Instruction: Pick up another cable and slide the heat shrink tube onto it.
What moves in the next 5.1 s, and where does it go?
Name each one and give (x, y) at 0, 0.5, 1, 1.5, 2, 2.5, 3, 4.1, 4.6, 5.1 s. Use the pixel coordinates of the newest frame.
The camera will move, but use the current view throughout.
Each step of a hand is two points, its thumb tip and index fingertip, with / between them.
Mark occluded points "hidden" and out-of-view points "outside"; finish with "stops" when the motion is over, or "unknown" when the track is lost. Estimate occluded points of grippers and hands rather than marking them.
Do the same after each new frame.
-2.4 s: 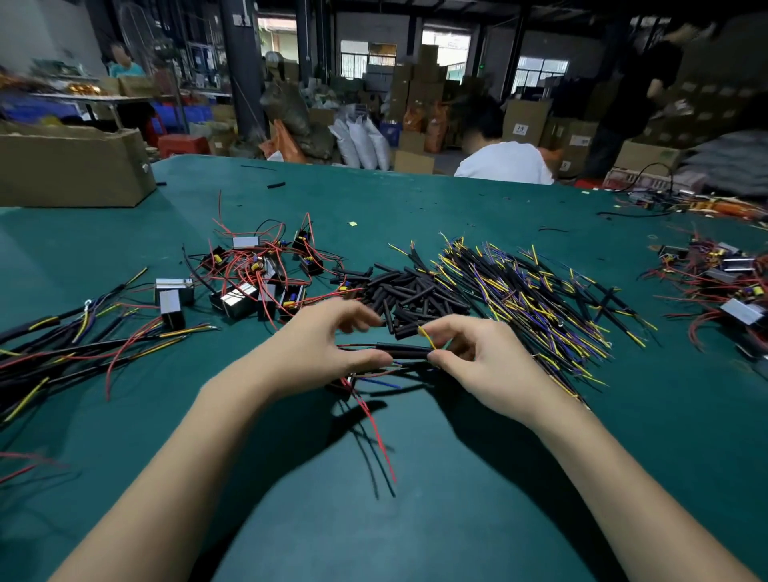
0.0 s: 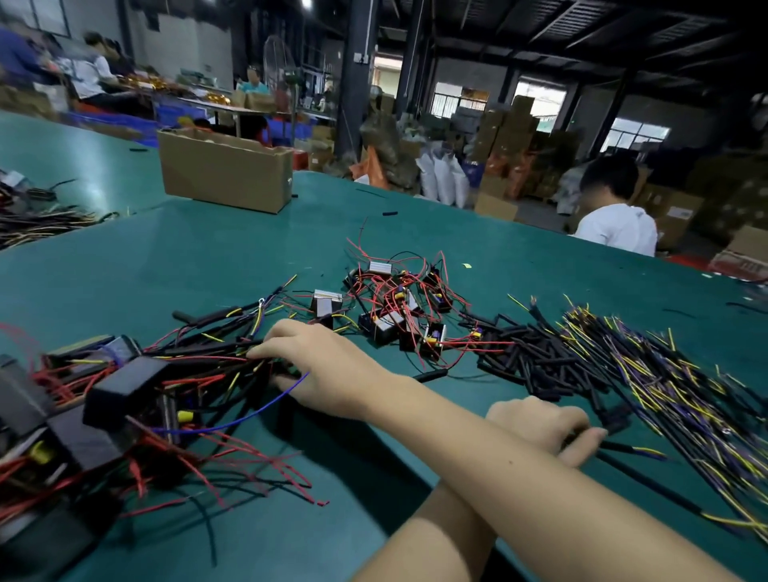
sleeved wire harness with modules: (180, 382) (182, 397) (182, 397) (182, 397) (182, 397) (182, 397) (182, 397) hidden hidden hidden
pair of modules with red and black cables: hidden hidden (443, 310) (516, 318) (508, 368) (584, 328) (541, 420) (558, 470) (563, 476) (563, 480)
right hand: (276, 371)/(250, 348) (376, 318)/(375, 309) (466, 272)/(457, 262) (531, 271)/(529, 256) (533, 328)/(521, 329) (682, 256)/(641, 263) (571, 331)/(564, 346) (583, 370)/(578, 369) (589, 368)/(587, 372) (574, 381)/(577, 373)

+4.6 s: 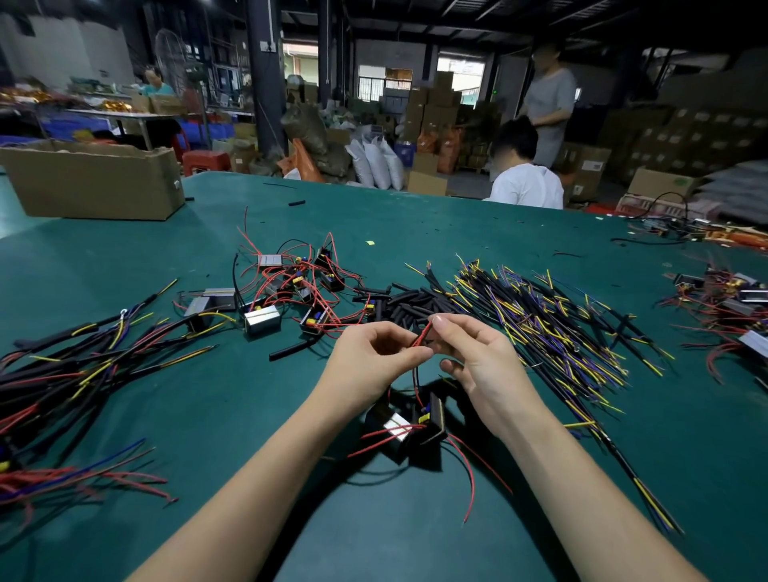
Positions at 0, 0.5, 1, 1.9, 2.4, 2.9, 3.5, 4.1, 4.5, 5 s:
pair of modules with red and black cables: (416, 420) (418, 423) (420, 424) (366, 373) (371, 392) (389, 386) (439, 379) (437, 378) (400, 339) (420, 374)
left hand: (432, 347)/(426, 349) (420, 329)/(421, 350) (414, 328)/(427, 348) (369, 283)/(382, 288) (406, 336)/(410, 331) (370, 354)/(390, 347) (386, 341)/(390, 357) (387, 339)/(394, 332) (304, 261)/(317, 254) (421, 341)/(431, 312)
right hand: (433, 317)/(430, 321) (425, 331)/(424, 323) (429, 333)/(423, 323) (436, 324)/(435, 333) (430, 329)/(423, 326) (449, 320)/(444, 312) (484, 302)/(484, 289) (476, 299)/(475, 293) (479, 297)/(479, 296) (444, 285)/(448, 286)

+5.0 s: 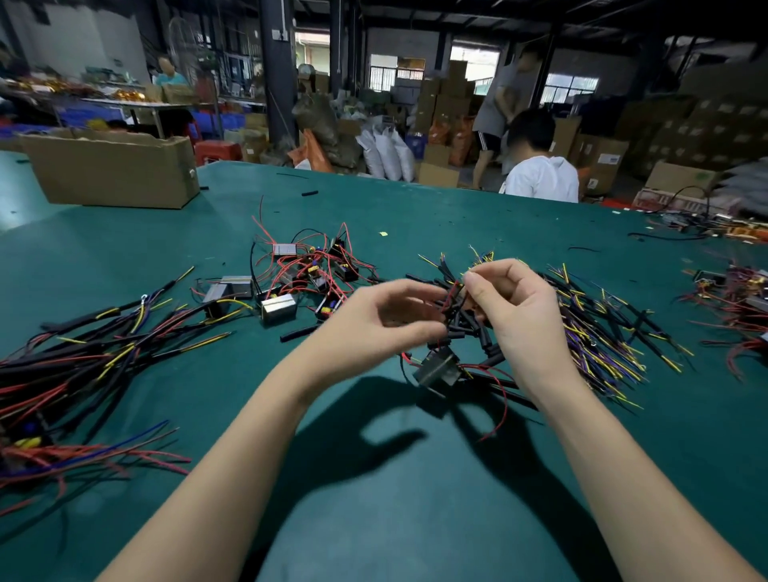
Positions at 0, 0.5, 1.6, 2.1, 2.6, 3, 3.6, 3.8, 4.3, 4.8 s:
pair of modules with red and black cables: (438, 364) (431, 365) (387, 379) (384, 380) (393, 377) (394, 369) (403, 369) (405, 371) (416, 370) (412, 373)
left hand: (439, 331)/(449, 303) (422, 301)/(436, 287) (413, 308)/(428, 313) (415, 325)/(416, 341) (421, 320)/(421, 336) (418, 320)/(416, 324) (413, 317)/(413, 331) (417, 321)/(417, 335) (430, 326)/(428, 333) (421, 316)/(422, 330)
right hand: (464, 275)/(468, 276) (441, 278)/(444, 280) (434, 309)/(428, 298) (428, 322)/(426, 315) (432, 317)/(427, 320) (428, 320)/(424, 334) (433, 326)/(430, 320) (431, 325)/(430, 322) (435, 337)/(439, 341) (437, 329)/(434, 322)

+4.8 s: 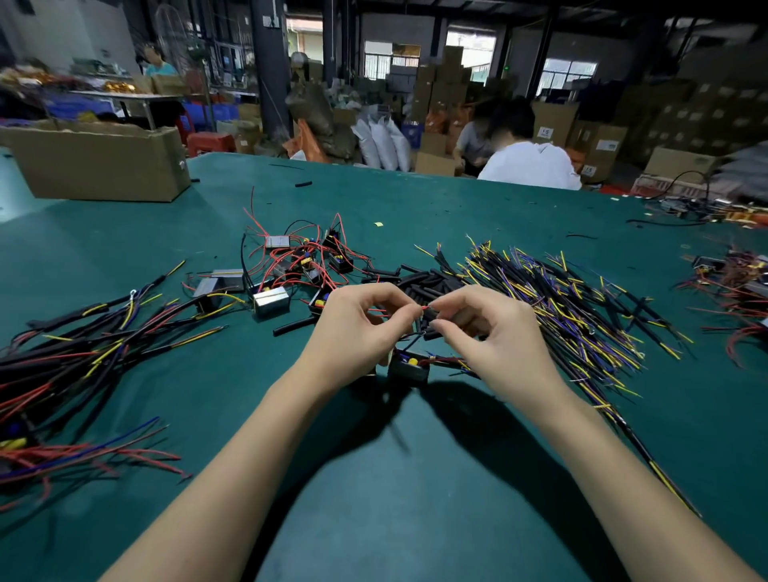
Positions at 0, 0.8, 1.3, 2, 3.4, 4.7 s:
pair of modules with red and black cables: (407, 365) (411, 357) (409, 354) (398, 354) (392, 371) (397, 371)
left hand: (415, 307)/(417, 321) (426, 318)/(425, 323) (409, 294)/(409, 286) (385, 275)/(388, 283) (394, 286)/(404, 297) (383, 281)/(395, 290)
right hand: (432, 320)/(429, 313) (441, 328)/(432, 333) (479, 296)/(472, 294) (438, 307)/(434, 306) (464, 293)/(468, 294) (438, 308)/(446, 303)

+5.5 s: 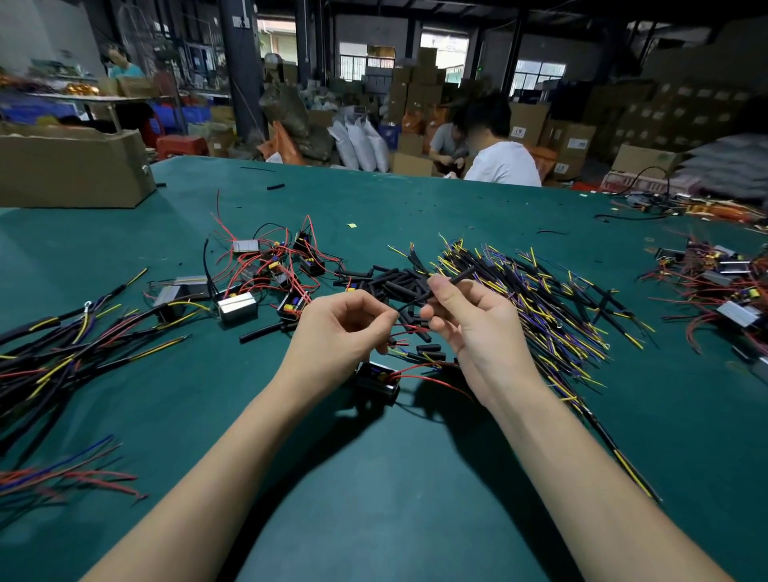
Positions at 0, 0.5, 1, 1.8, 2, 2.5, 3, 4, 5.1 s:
pair of modules with red and black cables: (377, 378) (377, 379) (380, 376) (377, 379) (379, 377) (379, 381) (389, 376) (400, 368) (405, 373)
black heat shrink tube: (450, 283) (452, 282) (452, 286) (453, 287) (451, 289) (454, 288) (461, 288) (433, 302) (418, 318)
left hand: (394, 313)/(394, 325) (395, 313)/(396, 326) (397, 317)/(397, 327) (396, 311)/(395, 322) (398, 314)/(400, 324) (397, 312)/(401, 325) (407, 315)/(412, 324) (399, 325)/(403, 326) (399, 341)/(392, 342)
right hand: (429, 277)/(435, 289) (434, 273)/(446, 292) (431, 278)/(443, 295) (434, 284)/(436, 287) (433, 283)/(438, 291) (434, 286)/(435, 289) (438, 279)/(444, 303) (410, 300)/(415, 326) (438, 284)/(437, 298)

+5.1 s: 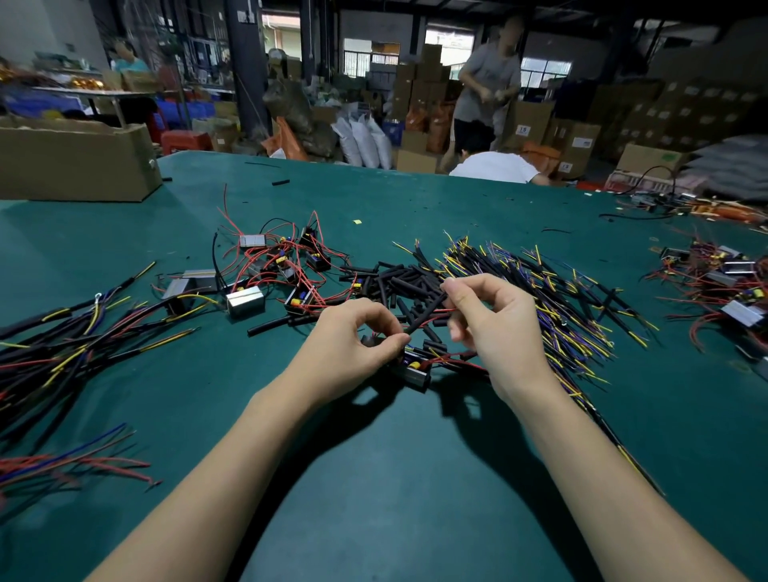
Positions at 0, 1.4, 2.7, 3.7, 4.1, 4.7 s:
pair of modules with red and black cables: (412, 367) (383, 363) (388, 367) (393, 370) (390, 370) (400, 354)
black heat shrink tube: (425, 313) (367, 302) (370, 311) (385, 307) (375, 310) (360, 321)
black heat shrink tube: hidden (444, 294) (442, 313) (413, 322) (409, 326) (409, 317)
left hand: (406, 336)/(399, 337) (390, 300)/(399, 313) (399, 314)/(403, 300) (397, 323)/(399, 332) (386, 327)/(383, 336) (398, 333)/(403, 336)
right hand: (445, 279)/(444, 293) (449, 292)/(444, 288) (419, 319)/(416, 318) (427, 318)/(427, 316) (430, 319)/(428, 320) (415, 326)/(413, 330)

